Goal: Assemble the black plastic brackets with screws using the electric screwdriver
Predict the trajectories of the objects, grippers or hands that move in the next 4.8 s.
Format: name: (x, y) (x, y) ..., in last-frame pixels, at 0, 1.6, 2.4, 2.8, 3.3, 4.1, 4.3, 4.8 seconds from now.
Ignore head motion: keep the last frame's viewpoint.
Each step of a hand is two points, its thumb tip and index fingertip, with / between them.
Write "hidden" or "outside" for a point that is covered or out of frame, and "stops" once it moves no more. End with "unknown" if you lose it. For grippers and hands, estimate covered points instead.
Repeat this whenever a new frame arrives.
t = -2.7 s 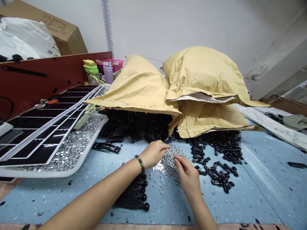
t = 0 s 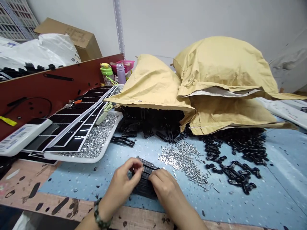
green electric screwdriver: hidden hidden hidden (242, 183) (189, 158) (185, 158) (185, 159) (181, 155)
left hand: (142, 168)/(143, 167) (148, 190)/(149, 166) (150, 197)/(148, 161) (148, 190)/(149, 162) (148, 190)/(149, 163) (149, 192)/(149, 163) stops
right hand: (153, 179)/(148, 183) (158, 193)/(153, 198) unknown

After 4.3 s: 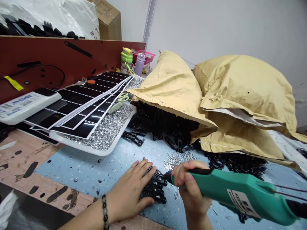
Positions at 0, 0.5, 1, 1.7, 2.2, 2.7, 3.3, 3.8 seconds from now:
green electric screwdriver: (228, 190) (220, 182) (216, 182) (226, 198) (243, 224) outside (237, 228) outside
right hand: (186, 171)/(188, 167) (183, 166)/(185, 166) (177, 168)/(179, 166) (183, 178)/(185, 175) (189, 199)/(190, 193) (186, 200)/(187, 195) (183, 202)/(184, 199) outside/(207, 220)

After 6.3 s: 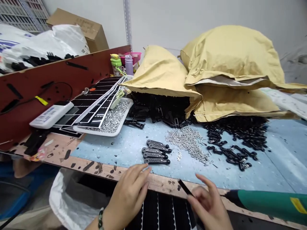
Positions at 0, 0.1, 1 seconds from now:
black adhesive strip: (186, 188) (163, 162) (152, 160)
left hand: (144, 181)/(151, 169) (144, 173)/(151, 163) (141, 176)/(151, 163)
right hand: (193, 191)/(193, 181) (170, 166)/(169, 163) (157, 156)/(156, 162)

